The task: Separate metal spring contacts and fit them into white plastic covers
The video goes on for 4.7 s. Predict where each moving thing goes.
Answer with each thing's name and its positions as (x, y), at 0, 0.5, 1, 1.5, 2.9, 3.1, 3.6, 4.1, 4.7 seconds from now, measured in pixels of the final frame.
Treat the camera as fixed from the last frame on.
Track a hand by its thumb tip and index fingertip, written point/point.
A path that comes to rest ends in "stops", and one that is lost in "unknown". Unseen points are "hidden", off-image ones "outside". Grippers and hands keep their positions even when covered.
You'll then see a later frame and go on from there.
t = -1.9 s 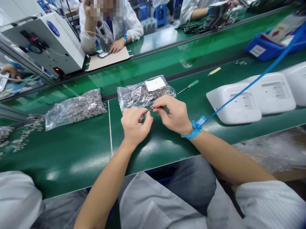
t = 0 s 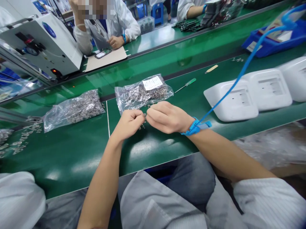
tangled clump of metal spring contacts: (142, 125) (146, 120) (144, 124) hidden (104, 128) stops
left hand: (144, 116)/(139, 124) (148, 112)/(147, 114) (138, 107)/(136, 115) (108, 106)/(109, 114) (143, 109)/(146, 112) (145, 111)/(148, 113) (147, 113)/(148, 116) (152, 118)/(154, 122) (165, 125)/(164, 122)
right hand: (151, 118)/(146, 120) (151, 108)/(149, 112) (156, 103)/(152, 104) (151, 113)/(152, 112) (155, 103)/(151, 106) (157, 102)/(152, 107) (156, 107)/(150, 113) (153, 116)/(154, 110) (175, 98)/(175, 98)

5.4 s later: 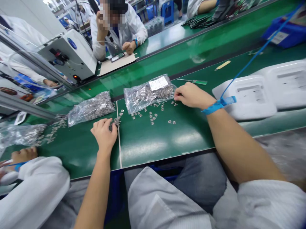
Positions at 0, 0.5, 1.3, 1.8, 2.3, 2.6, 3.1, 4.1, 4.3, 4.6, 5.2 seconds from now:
tangled clump of metal spring contacts: (114, 125) (111, 127) (113, 130) (112, 129) (112, 130) (113, 130) (113, 130) (118, 130) (117, 127) (117, 127) (115, 126)
left hand: (114, 123)/(114, 120) (114, 126)/(113, 126) (120, 127)/(116, 118) (116, 122)/(116, 122) (118, 124)/(119, 123) (119, 125)/(120, 125) (120, 126)/(121, 126) (123, 125)/(119, 121) (122, 125)/(120, 122) (119, 123)/(116, 122) (118, 122)/(109, 125)
right hand: (175, 97)/(176, 99) (131, 117)/(128, 116) (120, 122)/(121, 123) (123, 117)/(121, 119) (122, 121)/(121, 121) (123, 123)/(121, 127) (125, 123)/(122, 123) (124, 124)/(123, 125) (123, 119)/(124, 120) (125, 117)/(125, 119) (123, 120)/(125, 122)

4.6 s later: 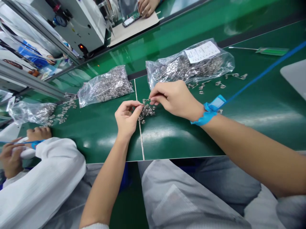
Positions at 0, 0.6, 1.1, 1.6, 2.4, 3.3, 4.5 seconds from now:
tangled clump of metal spring contacts: (147, 111) (145, 109) (145, 109) (142, 110) (139, 108) (141, 105) (141, 112)
left hand: (142, 106)/(138, 104) (142, 105)/(130, 107) (142, 105)/(130, 106) (138, 104)/(127, 104) (124, 101)/(122, 99) (143, 108)/(141, 104) (140, 107)/(140, 105)
right hand: (151, 98)/(151, 101) (149, 102)/(149, 105) (150, 102)/(147, 104) (162, 100)/(161, 99) (142, 109)/(139, 105) (145, 103)/(149, 102) (150, 105)/(149, 107)

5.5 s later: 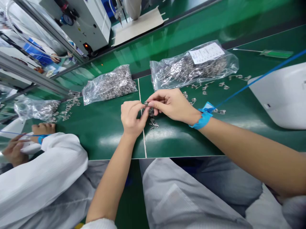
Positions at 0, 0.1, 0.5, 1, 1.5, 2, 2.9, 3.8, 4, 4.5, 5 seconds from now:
tangled clump of metal spring contacts: (149, 110) (149, 110) (147, 109) (151, 112) (153, 113) (152, 111) (148, 110) (152, 113) (154, 114) (154, 118) (154, 115)
right hand: (148, 105)/(148, 106) (149, 104)/(149, 104) (150, 101)/(152, 104) (151, 103)/(149, 106) (152, 103)/(153, 108) (154, 101)/(152, 106) (154, 103)/(152, 107) (151, 105)/(150, 108) (151, 103)/(149, 108) (150, 109)/(146, 104) (151, 108)/(150, 103)

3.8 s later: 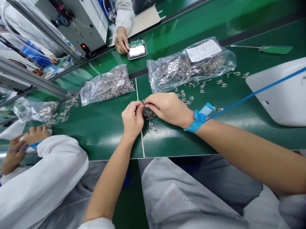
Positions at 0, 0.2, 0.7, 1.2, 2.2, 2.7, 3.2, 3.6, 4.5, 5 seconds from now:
left hand: (143, 105)/(144, 109) (142, 105)/(145, 109) (146, 108)/(145, 107) (144, 106)/(144, 105) (142, 104)/(141, 104) (148, 108)/(148, 109) (148, 107)/(146, 109) (143, 106)/(141, 104) (142, 107)/(145, 103) (143, 106)/(147, 100)
right hand: (148, 104)/(147, 107) (148, 103)/(146, 107) (146, 108)/(142, 103) (147, 108)/(146, 103) (145, 106)/(148, 108) (152, 103)/(152, 108) (150, 102)/(152, 107) (149, 104)/(151, 108) stops

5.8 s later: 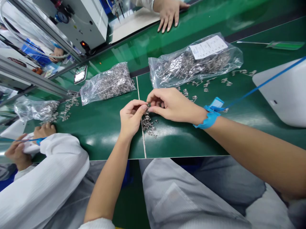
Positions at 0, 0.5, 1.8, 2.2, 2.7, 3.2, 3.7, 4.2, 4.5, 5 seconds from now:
tangled clump of metal spring contacts: (148, 121) (152, 119) (147, 113) (150, 111) (150, 110) (147, 110) (150, 109) (149, 111) (149, 110) (151, 112)
left hand: (147, 105)/(146, 104) (153, 110)/(149, 104) (143, 104)/(141, 103) (141, 103)/(139, 98) (148, 107)/(141, 102) (151, 108)/(141, 102) (150, 107)/(137, 102) (149, 106)/(144, 103) (148, 105)/(143, 103) (150, 106)/(142, 103)
right hand: (150, 108)/(151, 108) (152, 105)/(154, 107) (152, 103)/(151, 105) (154, 100)/(152, 103) (150, 101)/(149, 102) (151, 103)/(151, 103) (154, 101)/(152, 101) (153, 102)/(151, 105) (157, 99)/(155, 102) (156, 101)/(152, 102)

